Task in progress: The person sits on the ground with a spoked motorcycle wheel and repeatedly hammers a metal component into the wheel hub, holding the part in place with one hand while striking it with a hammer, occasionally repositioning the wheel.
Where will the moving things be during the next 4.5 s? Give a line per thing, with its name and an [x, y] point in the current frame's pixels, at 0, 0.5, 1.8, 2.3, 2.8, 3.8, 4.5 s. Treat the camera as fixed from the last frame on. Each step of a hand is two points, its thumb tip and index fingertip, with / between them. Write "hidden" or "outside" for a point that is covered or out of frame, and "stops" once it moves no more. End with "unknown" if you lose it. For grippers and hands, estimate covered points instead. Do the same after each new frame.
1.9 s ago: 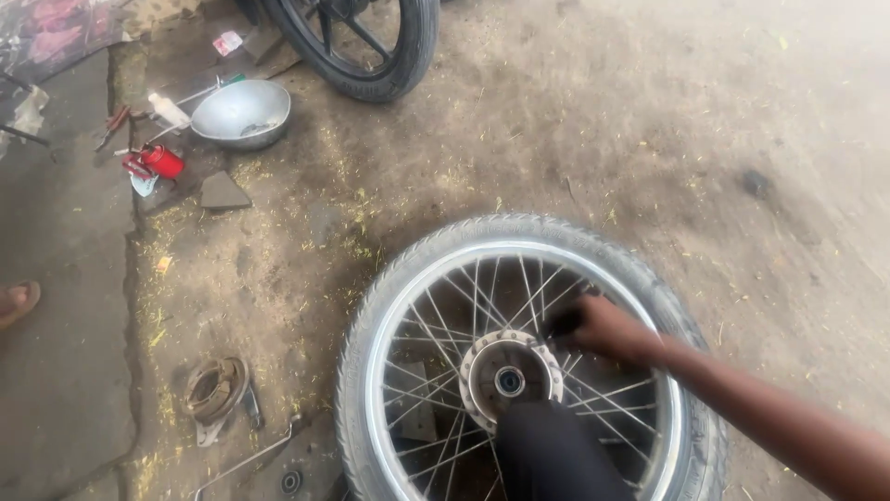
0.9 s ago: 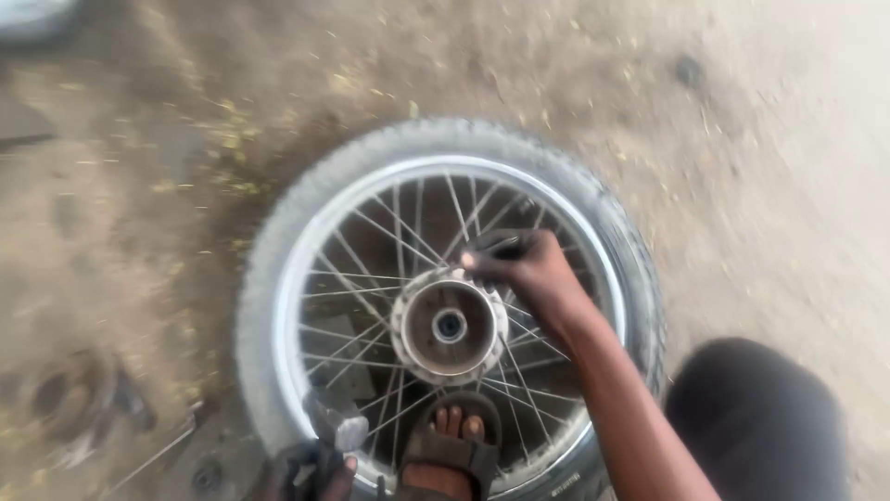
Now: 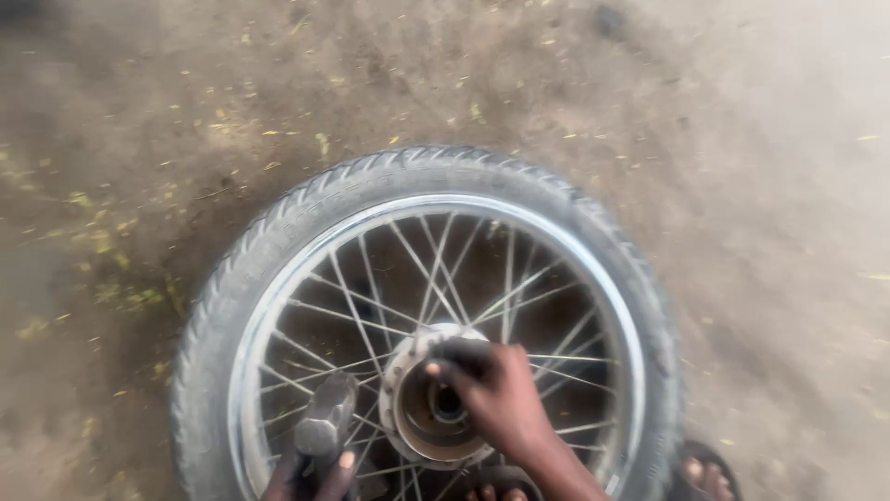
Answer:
steel hammer with metal handle: [320, 434] [356, 494] [720, 404] [639, 380] outside [860, 357] outside
thin dark metal punch: [452, 362] [461, 400] [481, 404] [482, 403] [481, 391] [474, 387] [471, 380]
left hand: [346, 460]/[316, 415] [347, 482]/[329, 451] [478, 370]/[407, 320] [442, 380]/[394, 327] [580, 318]/[539, 308] [566, 347]/[547, 320] [574, 310]/[536, 269]
right hand: [436, 368]/[434, 352] [468, 387]/[461, 374] [493, 391]/[475, 396] [493, 388]/[478, 385] [486, 384]/[469, 387] [478, 385]/[470, 378] [475, 382]/[466, 377]

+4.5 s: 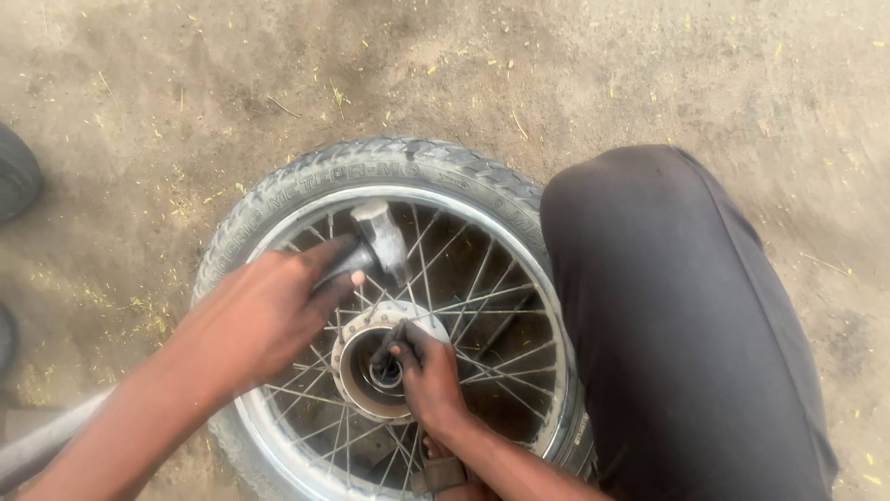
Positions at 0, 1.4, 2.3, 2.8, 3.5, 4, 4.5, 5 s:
steel hammer with metal handle: [359, 257] [365, 242] [359, 236] [367, 263] [360, 218] [364, 248] [366, 249] [366, 256]
left hand: [354, 283]/[345, 251] [358, 268]/[357, 227] [340, 270]/[341, 241] [360, 291]/[359, 252] [342, 269]/[343, 233] [352, 278]/[342, 238] [357, 281]/[346, 240] [361, 281]/[352, 240]

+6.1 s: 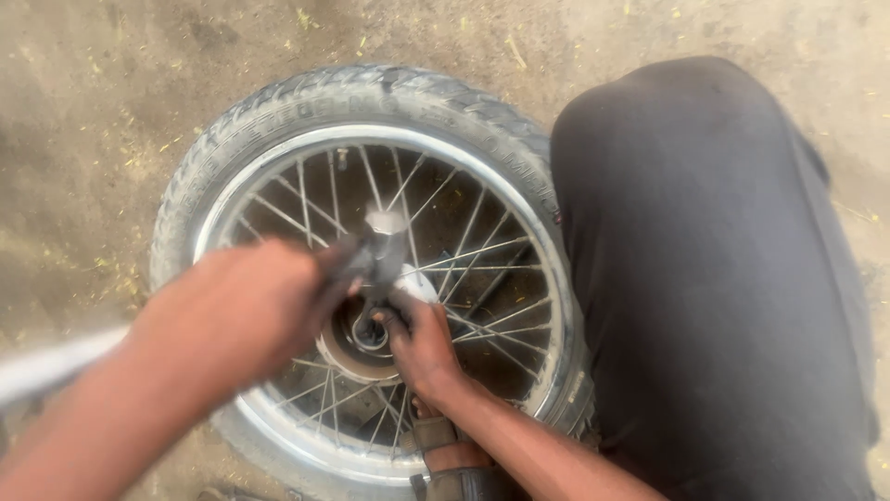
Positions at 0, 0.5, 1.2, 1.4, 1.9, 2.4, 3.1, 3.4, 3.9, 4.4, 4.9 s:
steel hammer with metal handle: [362, 259] [332, 212] [344, 220] [342, 190] [324, 203] [330, 223] [308, 192] [322, 234] [319, 230] [298, 219] [283, 200]
left hand: [332, 269]/[310, 265] [325, 248]/[321, 200] [329, 253]/[323, 204] [335, 233]/[333, 184] [314, 242]/[311, 197] [329, 258]/[317, 212] [290, 254]/[285, 211] [317, 266]/[309, 224] [313, 257]/[315, 221] [279, 259]/[275, 222] [276, 252]/[272, 210]

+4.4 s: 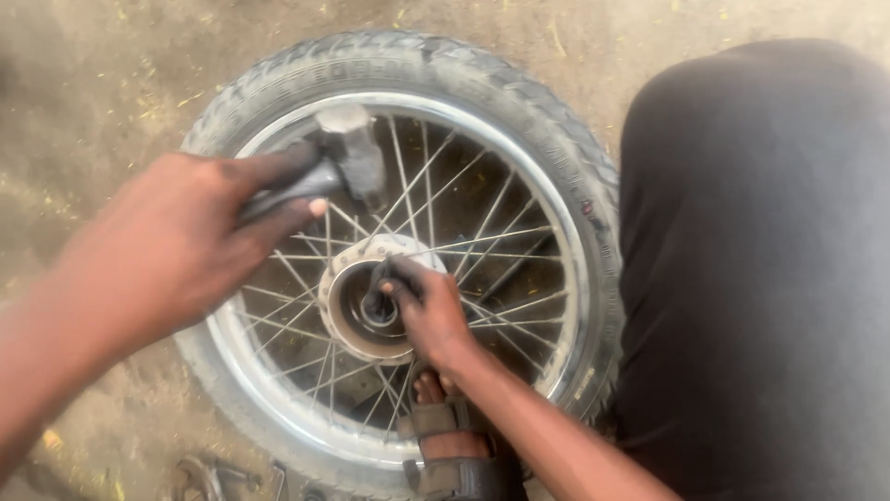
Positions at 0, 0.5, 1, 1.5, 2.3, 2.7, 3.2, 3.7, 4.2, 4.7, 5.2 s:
steel hammer with metal handle: [324, 174] [311, 152] [283, 154] [327, 201] [396, 192] [351, 143] [357, 181] [407, 200] [372, 173] [384, 192] [378, 186]
left hand: [301, 212]/[298, 176] [299, 204]/[297, 162] [274, 196]/[266, 153] [316, 238]/[308, 194] [369, 215]/[368, 175] [329, 184]/[326, 148] [338, 216]/[331, 173] [383, 224]/[385, 173] [349, 208]/[349, 157] [365, 230]/[365, 173] [326, 247]/[333, 209]

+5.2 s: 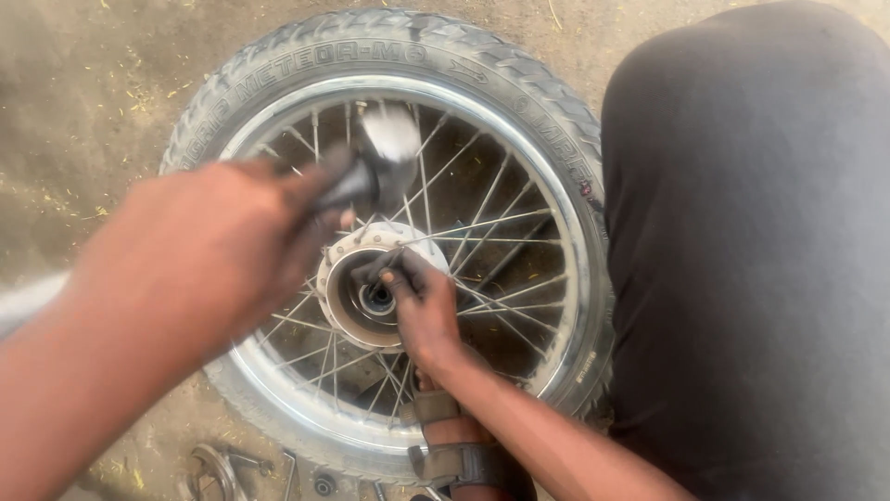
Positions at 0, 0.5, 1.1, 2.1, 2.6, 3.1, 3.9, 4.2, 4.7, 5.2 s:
spoked motorcycle wheel: [381, 287] [381, 287] [357, 322] [358, 292] [366, 270] stops
steel hammer with metal handle: [357, 178] [177, 239] [274, 462] hidden hidden [359, 398] [368, 381] [368, 380] [367, 375] [306, 337]
thin dark metal punch: [385, 271] [447, 180] hidden hidden [325, 214] [339, 252] [354, 252] [358, 259] [362, 256] [365, 252]
left hand: [304, 242]/[312, 203] [225, 282]/[180, 267] [333, 446]/[293, 468] unknown
right hand: [377, 272]/[367, 273] [453, 138]/[447, 134] [497, 222]/[541, 143] [368, 120]/[360, 45] [316, 225]/[320, 228] [334, 257]/[337, 252] [350, 254]/[346, 254] [357, 255]/[358, 254] [364, 247]/[363, 245] [367, 245]/[361, 246]

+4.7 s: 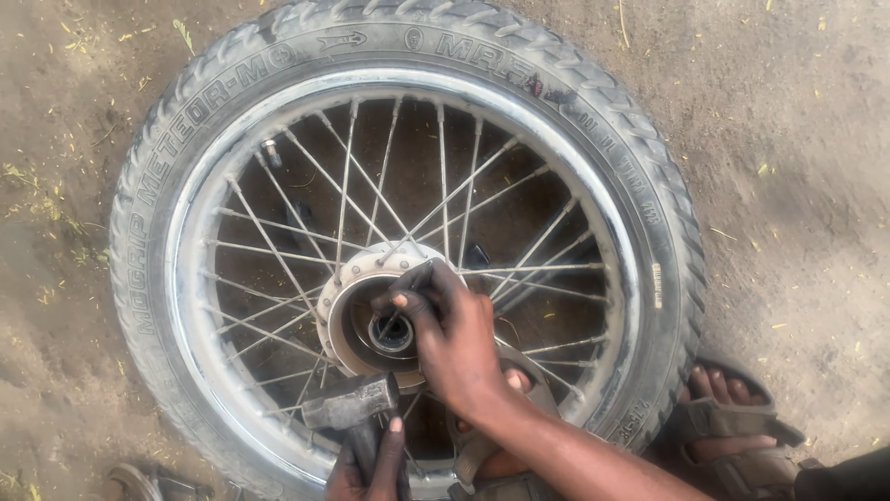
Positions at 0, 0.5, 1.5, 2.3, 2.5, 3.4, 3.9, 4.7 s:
steel hammer with metal handle: [357, 419] [295, 385] [404, 217] [429, 185] [437, 206] [397, 198] [401, 170] [372, 284]
thin dark metal punch: [396, 305] [399, 299] [396, 283] [392, 284] [396, 290] [394, 292] [388, 290] [387, 296]
left hand: [397, 426]/[389, 418] [337, 403]/[337, 402] [380, 252]/[363, 217] [428, 228]/[397, 191] [430, 246]/[406, 205] [367, 240]/[343, 206] [388, 228]/[365, 169] [335, 296]/[329, 272]
right hand: [401, 294]/[397, 289] [404, 290]/[393, 290] [399, 292]/[391, 277] [395, 293]/[390, 270] [400, 291]/[394, 276] [391, 295]/[386, 284] stops

